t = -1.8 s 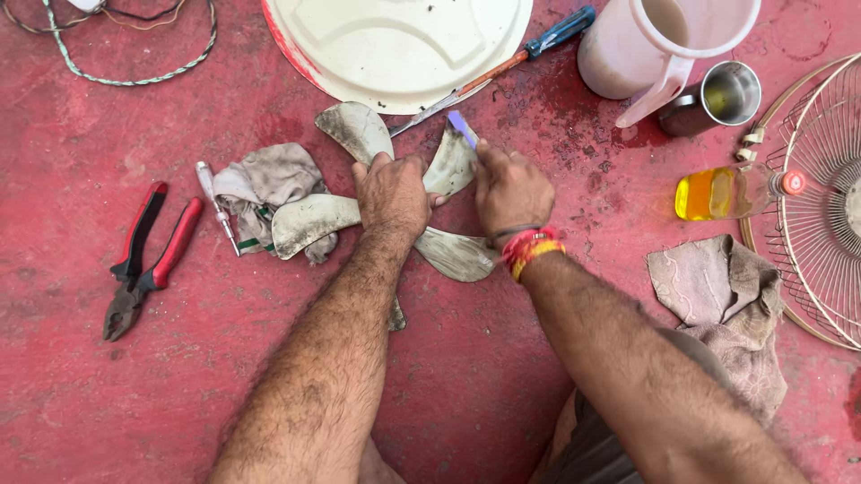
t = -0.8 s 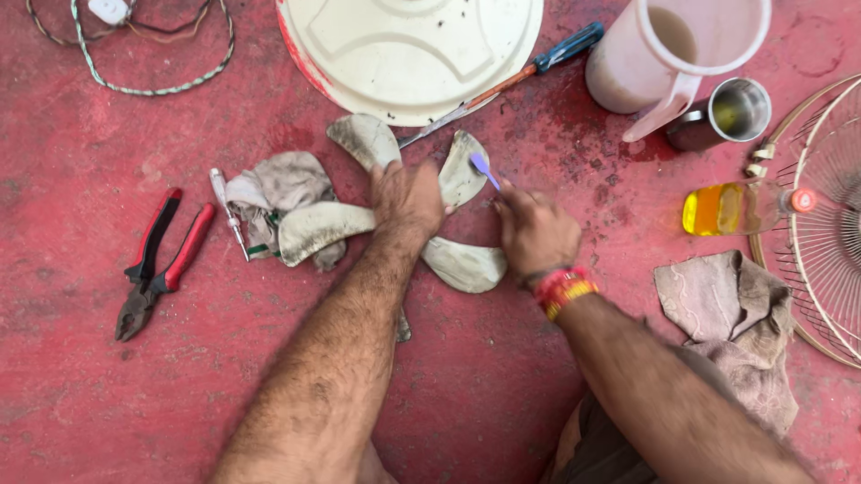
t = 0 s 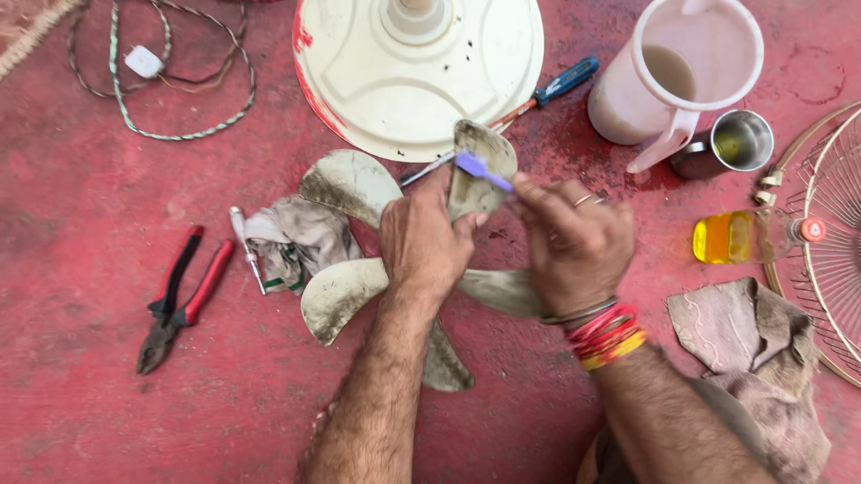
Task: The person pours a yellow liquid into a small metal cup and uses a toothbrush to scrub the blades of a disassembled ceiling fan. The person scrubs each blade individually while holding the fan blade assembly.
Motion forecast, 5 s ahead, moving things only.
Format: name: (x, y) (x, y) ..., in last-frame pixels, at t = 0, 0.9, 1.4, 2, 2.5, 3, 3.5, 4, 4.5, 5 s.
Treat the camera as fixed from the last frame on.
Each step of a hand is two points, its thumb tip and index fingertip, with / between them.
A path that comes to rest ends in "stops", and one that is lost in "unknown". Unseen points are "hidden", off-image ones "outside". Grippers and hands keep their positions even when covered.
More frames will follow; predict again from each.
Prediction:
dirty white five-blade fan propeller: (424, 262) (430, 280) (372, 230) (280, 186) (302, 198) (323, 226) (372, 252) (403, 251) (421, 243) (413, 243)
purple toothbrush: (498, 180) (560, 123) (527, 35) outside (497, 122) (484, 134) (511, 136) (492, 162) (506, 161) (480, 183)
left hand: (482, 212)/(461, 173) (509, 218)/(469, 144) (458, 142)/(412, 44) (393, 110)/outside (410, 187)/(400, 107) (408, 209)/(392, 154) (457, 218)/(433, 164) (466, 209)/(438, 180) (466, 213)/(450, 202) (460, 213)/(449, 207)
right hand: (518, 199)/(516, 181) (598, 158)/(614, 145) (551, 61)/(567, 28) (487, 18)/outside (510, 143)/(524, 115) (494, 168)/(502, 149) (521, 160)/(534, 139) (514, 181)/(515, 166) (510, 186)/(515, 171) (501, 190)/(495, 180)

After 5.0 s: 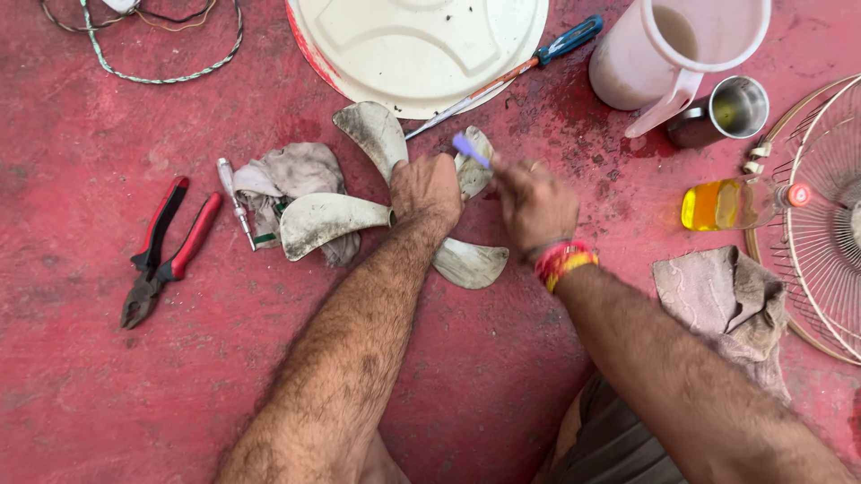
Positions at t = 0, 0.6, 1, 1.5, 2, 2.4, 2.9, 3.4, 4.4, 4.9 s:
purple toothbrush: (480, 159) (491, 141) (497, 165) (484, 211) (474, 210) (472, 207) (501, 168) (501, 181) (510, 187) (508, 193)
left hand: (458, 189)/(447, 182) (453, 191)/(447, 190) (462, 202)/(441, 181) (429, 200)/(446, 187) (431, 189)/(442, 180) (431, 189)/(442, 182) (438, 200)/(436, 185) (458, 206)/(438, 176) stops
right hand: (501, 166)/(496, 156) (501, 166)/(502, 155) (502, 187)/(510, 173) (499, 207)/(497, 198) (490, 203)/(487, 196) (496, 205)/(491, 197) (500, 194)/(509, 180) (503, 197)/(510, 185) (512, 209)/(519, 191) (520, 199)/(519, 178)

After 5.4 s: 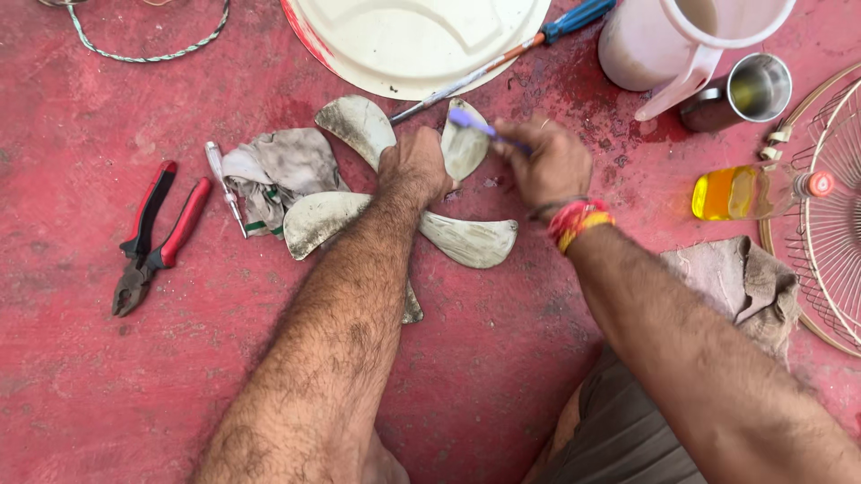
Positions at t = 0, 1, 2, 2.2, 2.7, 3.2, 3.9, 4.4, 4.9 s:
dirty white five-blade fan propeller: (405, 208) (405, 195) (403, 190) (403, 190) (395, 195) (398, 191) (401, 188) stops
purple toothbrush: (488, 130) (498, 127) (497, 147) (507, 132) (506, 143) (516, 142) (517, 129) (508, 164) (508, 150)
left hand: (457, 188)/(432, 152) (448, 179)/(438, 158) (446, 159)/(444, 156) (443, 159)/(444, 158) (437, 164)/(441, 157) (444, 177)/(438, 161) (450, 180)/(440, 155) stops
right hand: (505, 152)/(502, 138) (504, 149)/(508, 137) (502, 156)/(510, 142) (510, 160)/(519, 143) (511, 159)/(522, 142) (511, 155)/(522, 141) (521, 149)/(528, 136) (506, 164)/(517, 149) (507, 169)/(517, 160)

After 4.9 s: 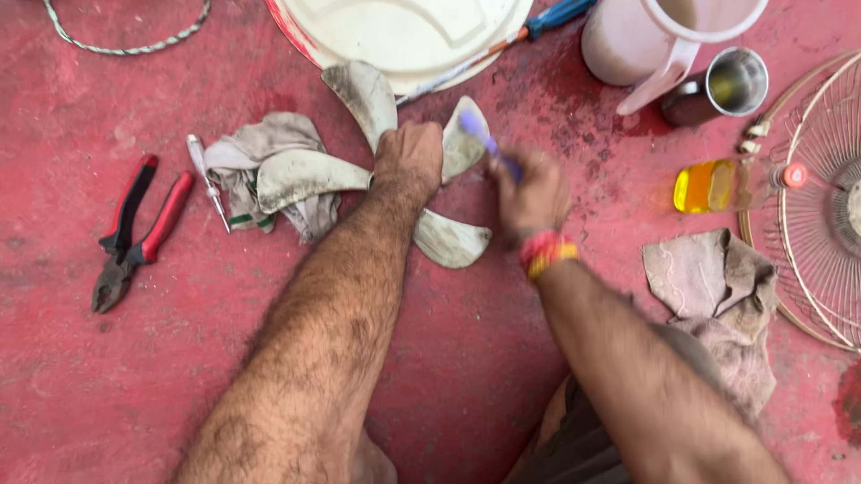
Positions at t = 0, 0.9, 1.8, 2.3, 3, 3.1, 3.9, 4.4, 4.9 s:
dirty white five-blade fan propeller: (390, 181) (388, 190) (413, 192) (416, 188) (430, 205) (431, 207) (419, 186) (409, 190) (402, 189)
purple toothbrush: (491, 145) (519, 143) (471, 183) (504, 187) (518, 170) (520, 174) (568, 158) (551, 150) (524, 184)
left hand: (437, 175)/(429, 154) (443, 183)/(429, 146) (490, 119)/(453, 139) (502, 117)/(466, 131) (515, 121)/(481, 162) (514, 118)/(483, 164) (495, 187)/(478, 141) (490, 191)/(475, 145) (480, 142)/(480, 143)
right hand: (491, 165)/(499, 155) (524, 149)/(530, 130) (496, 189)/(494, 180) (515, 189)/(517, 181) (523, 185)/(526, 166) (529, 184)/(534, 164) (570, 174)/(579, 152) (558, 170)/(561, 157) (535, 196)/(536, 178)

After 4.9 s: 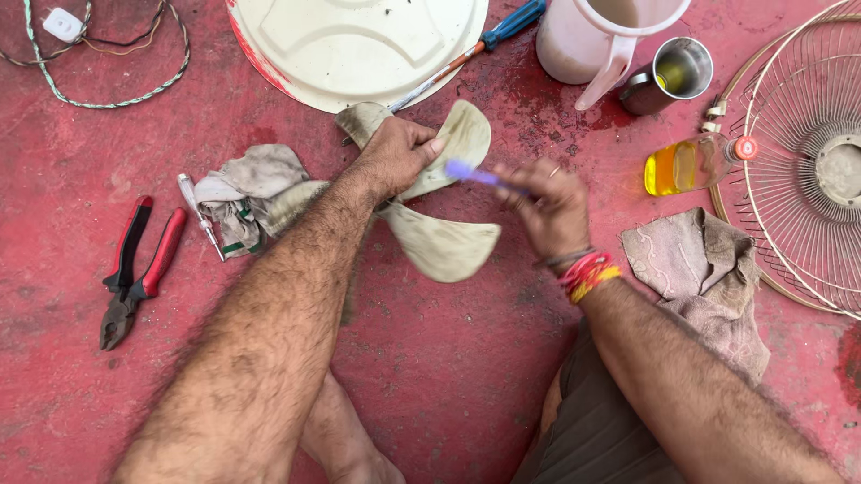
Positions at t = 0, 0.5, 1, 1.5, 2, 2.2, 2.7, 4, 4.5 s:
dirty white five-blade fan propeller: (377, 196) (385, 185) (387, 188) (394, 188) (384, 182) (390, 178) (403, 165) (444, 163) (435, 179)
purple toothbrush: (487, 179) (498, 168) (509, 155) (519, 167) (493, 175) (479, 181) (493, 194) (653, 123) (683, 116)
left hand: (445, 144)/(446, 146) (454, 121)/(454, 122) (461, 137)/(460, 137) (466, 205)/(466, 158) (449, 215)/(441, 128) (449, 214)/(444, 105) (436, 206)/(466, 136) (435, 158)/(438, 136) (596, 153)/(623, 114)
right hand: (499, 189)/(497, 172) (505, 182)/(512, 168) (526, 165)/(528, 155) (523, 183)/(528, 166) (523, 184)/(510, 188) (498, 195)/(498, 190) (505, 213)/(507, 201) (639, 151)/(669, 121) (667, 134)/(676, 123)

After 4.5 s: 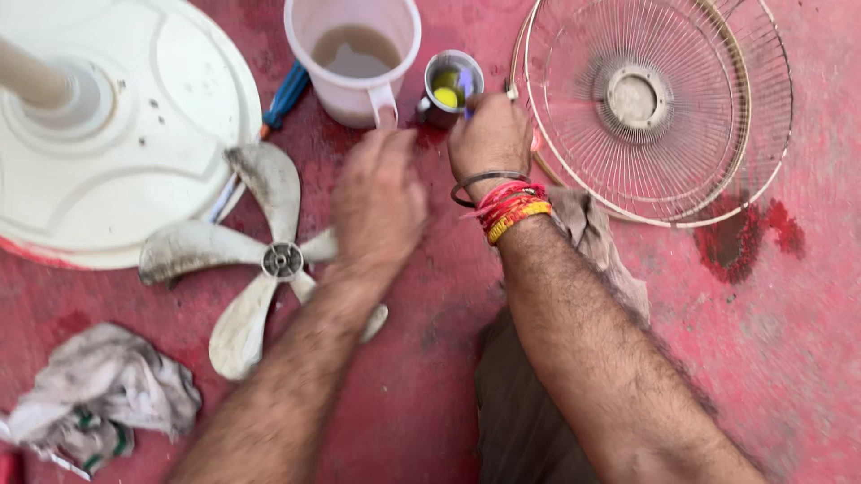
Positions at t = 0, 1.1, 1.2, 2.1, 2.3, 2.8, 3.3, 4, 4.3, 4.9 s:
dirty white five-blade fan propeller: (281, 259) (281, 259) (281, 259) (281, 259) (313, 270) (302, 260) (264, 311) (267, 296) stops
purple toothbrush: (467, 102) (441, 163) (442, 156) (415, 163) (380, 229) (366, 250) (322, 271) (294, 251) (290, 251) (317, 243)
small steel cup with handle: (449, 87) (434, 146) stops
left hand: (405, 179)/(406, 135) (406, 174)/(395, 137) (402, 174)/(392, 138) (293, 254)/(293, 219) (274, 285)/(275, 248) (337, 288)/(306, 237) (290, 334)/(249, 286) (294, 323)/(246, 274) stops
right hand: (462, 124)/(466, 109) (452, 176)/(440, 157) (458, 175)/(447, 156) (436, 208)/(430, 178) (405, 264)/(397, 233) (377, 262)/(376, 247) (332, 283)/(320, 267) (309, 270)/(308, 262) (303, 273)/(300, 265) (331, 263)/(325, 260)

